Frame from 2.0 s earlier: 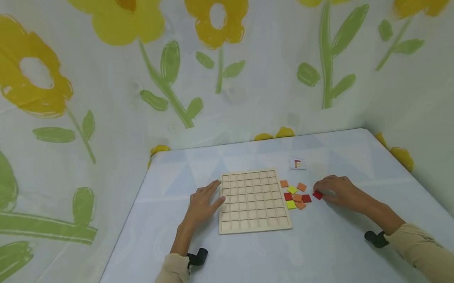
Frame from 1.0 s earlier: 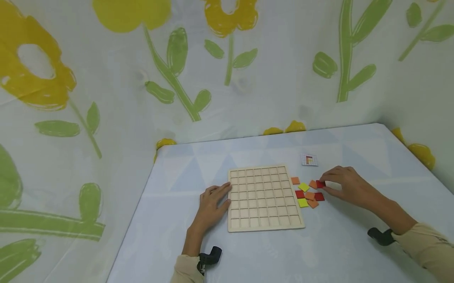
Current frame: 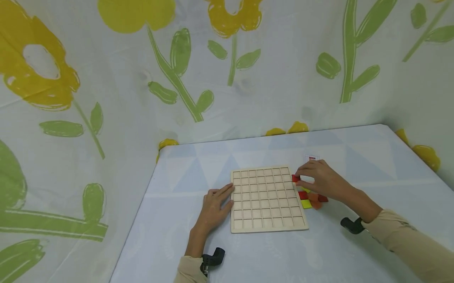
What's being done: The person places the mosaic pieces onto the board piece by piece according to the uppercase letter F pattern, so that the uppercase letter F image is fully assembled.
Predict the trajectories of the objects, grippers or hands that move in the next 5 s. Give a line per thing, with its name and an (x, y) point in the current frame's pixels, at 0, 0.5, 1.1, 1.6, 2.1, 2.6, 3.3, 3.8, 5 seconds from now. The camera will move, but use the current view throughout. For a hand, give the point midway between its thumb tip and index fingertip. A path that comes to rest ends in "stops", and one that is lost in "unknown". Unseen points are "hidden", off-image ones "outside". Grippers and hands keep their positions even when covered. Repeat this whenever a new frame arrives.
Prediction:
red square tile: (296, 178) (285, 178) (273, 179) (262, 179) (256, 179) stops
right hand: (297, 183) (286, 182) (274, 182) (262, 182) (256, 181) (252, 182) (267, 180) (297, 188) (323, 202)

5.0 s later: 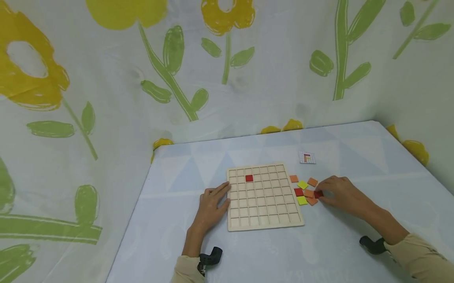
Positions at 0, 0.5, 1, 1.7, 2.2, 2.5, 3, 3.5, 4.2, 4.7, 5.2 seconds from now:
red square tile: (319, 194) (318, 189) (307, 184) (292, 179) (284, 177) (279, 177) (271, 177) (264, 177) (258, 177) stops
right hand: (318, 198) (317, 193) (306, 190) (291, 183) (284, 180) (277, 181) (270, 180) (263, 179) (257, 181) (255, 180) (269, 179)

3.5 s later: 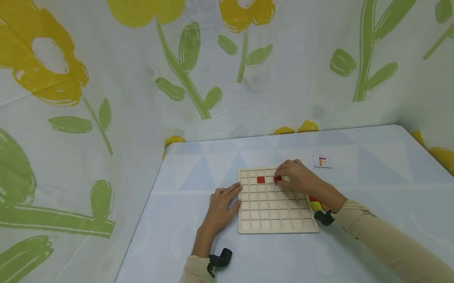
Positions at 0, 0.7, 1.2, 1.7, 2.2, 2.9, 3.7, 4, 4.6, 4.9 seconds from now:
red square tile: (313, 199) (313, 199) (313, 199) (313, 199) (313, 199) (314, 196) (315, 192) (311, 189) (303, 183) (299, 180)
right hand: (276, 182) (269, 183) (268, 182) (283, 182) (306, 190) (312, 200) (314, 197) (311, 192) (303, 187) (298, 184)

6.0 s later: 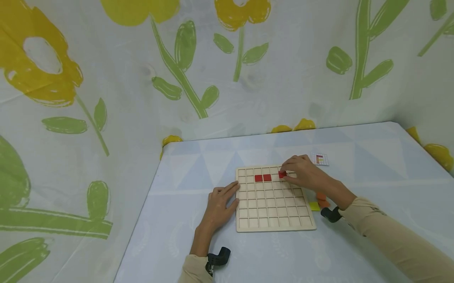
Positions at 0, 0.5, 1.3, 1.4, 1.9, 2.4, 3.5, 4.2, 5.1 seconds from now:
orange square tile: (321, 197) (321, 197) hidden hidden hidden hidden (322, 196) (321, 196) (311, 189)
right hand: (281, 178) (277, 178) (274, 180) (274, 180) (276, 179) (292, 182) (320, 196) (319, 201) (311, 194)

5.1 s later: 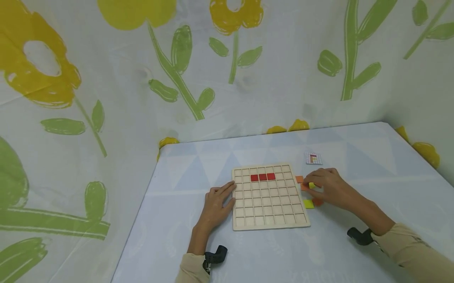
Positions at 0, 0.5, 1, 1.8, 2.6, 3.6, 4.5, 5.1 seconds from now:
orange square tile: (304, 187) (293, 184) (283, 183) (270, 183) (262, 184) (255, 185) stops
right hand: (304, 192) (293, 189) (282, 187) (269, 186) (260, 187) (254, 189) (262, 185) (291, 182)

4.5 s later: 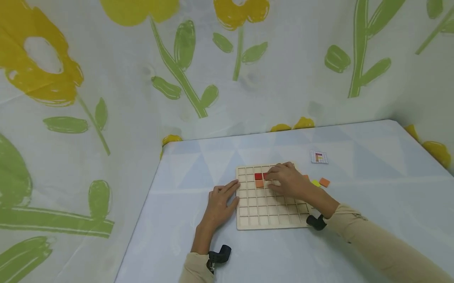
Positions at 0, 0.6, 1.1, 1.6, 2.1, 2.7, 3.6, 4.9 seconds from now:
orange square tile: (324, 182) (324, 182) (324, 182) (325, 182) (327, 180) (306, 179) (279, 184) (274, 187)
right hand: (267, 185) (296, 182) (318, 180) (325, 184) (327, 183) (306, 184) (279, 188) (275, 191)

